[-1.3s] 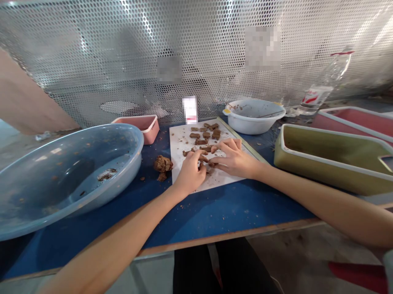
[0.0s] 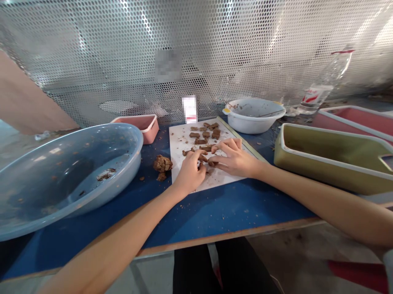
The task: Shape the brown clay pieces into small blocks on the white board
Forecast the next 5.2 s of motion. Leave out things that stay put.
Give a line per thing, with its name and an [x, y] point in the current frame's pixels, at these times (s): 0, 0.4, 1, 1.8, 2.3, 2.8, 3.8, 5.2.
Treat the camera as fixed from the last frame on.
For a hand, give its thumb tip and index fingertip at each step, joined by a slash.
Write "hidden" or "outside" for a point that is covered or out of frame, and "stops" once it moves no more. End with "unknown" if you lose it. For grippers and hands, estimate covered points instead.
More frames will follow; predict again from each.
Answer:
left hand: [200, 165]/[208, 155] [200, 165]/[208, 154] [200, 165]/[208, 155] [199, 165]/[207, 154] [199, 165]/[208, 155] [203, 165]/[204, 162] [202, 159]/[200, 160] [215, 156]/[212, 166]
right hand: [215, 161]/[211, 161] [215, 162]/[211, 160] [213, 163]/[213, 159] [213, 164]/[212, 160] [214, 166]/[212, 161] [218, 163]/[214, 157] [222, 155]/[217, 151] [215, 162]/[212, 157]

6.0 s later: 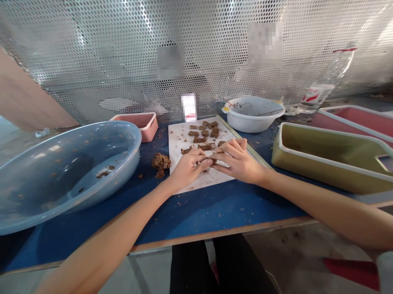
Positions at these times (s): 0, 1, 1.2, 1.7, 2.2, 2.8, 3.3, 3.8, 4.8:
left hand: [214, 160]/[210, 169] [214, 155]/[210, 168] [205, 149]/[201, 163] [203, 154]/[202, 162] [200, 160]/[200, 160] [200, 159]/[202, 157] [200, 160]/[203, 153] stops
right hand: [214, 163]/[207, 158] [215, 160]/[213, 157] [222, 152]/[221, 152] [223, 148]/[221, 150] [222, 150]/[225, 158] [221, 150]/[225, 159] [219, 151]/[219, 153] [219, 153]/[219, 154] [220, 156]/[217, 157]

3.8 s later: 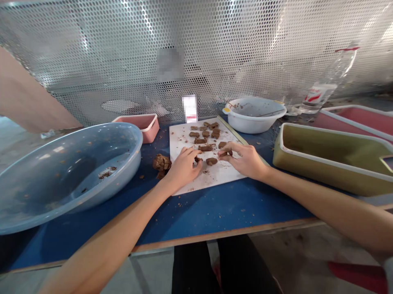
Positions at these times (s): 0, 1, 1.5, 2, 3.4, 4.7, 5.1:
left hand: [201, 160]/[204, 154] [201, 161]/[204, 155] [201, 161]/[204, 155] [201, 161]/[204, 155] [220, 167]/[219, 170] [219, 163]/[217, 169] [211, 155]/[215, 158]
right hand: [219, 154]/[220, 155] [221, 157]/[217, 157] [222, 157]/[213, 148] [218, 159]/[217, 157] [216, 179]/[218, 163] [219, 166]/[211, 160] [219, 163]/[224, 166]

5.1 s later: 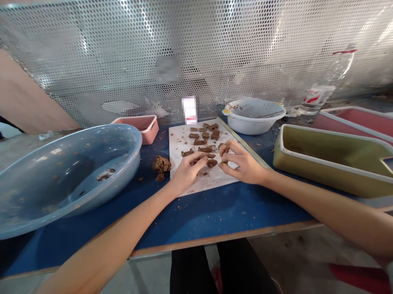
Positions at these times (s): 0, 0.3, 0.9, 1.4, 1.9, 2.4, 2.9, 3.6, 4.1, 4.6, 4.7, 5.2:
left hand: [211, 157]/[215, 159] [207, 160]/[214, 159] [205, 160]/[211, 158] [204, 161]/[210, 158] [203, 161]/[210, 158] [220, 167]/[217, 171] [216, 163]/[213, 172] [221, 170]/[217, 173] [221, 172]/[216, 174] unknown
right hand: [219, 165]/[224, 168] [220, 160]/[218, 162] [217, 162]/[215, 162] [217, 163]/[218, 165] [216, 164]/[217, 162] [216, 168]/[216, 162] [219, 166]/[212, 161] [218, 172]/[211, 165] [217, 171]/[212, 168] [219, 165]/[219, 163] [220, 164]/[223, 168] [219, 163]/[221, 168]

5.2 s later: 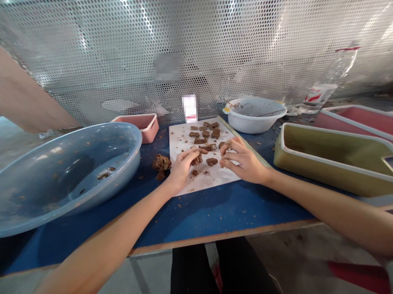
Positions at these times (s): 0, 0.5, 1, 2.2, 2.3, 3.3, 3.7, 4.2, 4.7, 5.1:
left hand: [200, 153]/[206, 156] [200, 154]/[206, 156] [200, 156]/[206, 156] [200, 158]/[207, 157] [200, 158]/[207, 157] [200, 159]/[207, 158] [200, 159]/[207, 159] [205, 144]/[214, 143] [204, 144]/[209, 143] [207, 146]/[212, 147]
right hand: [219, 161]/[222, 166] [220, 159]/[221, 164] [220, 159]/[222, 165] [219, 160]/[212, 149] [219, 159]/[213, 149] [218, 158]/[224, 161] [218, 159]/[221, 155] [223, 150]/[224, 158] [222, 148]/[225, 156] [226, 154]/[227, 161]

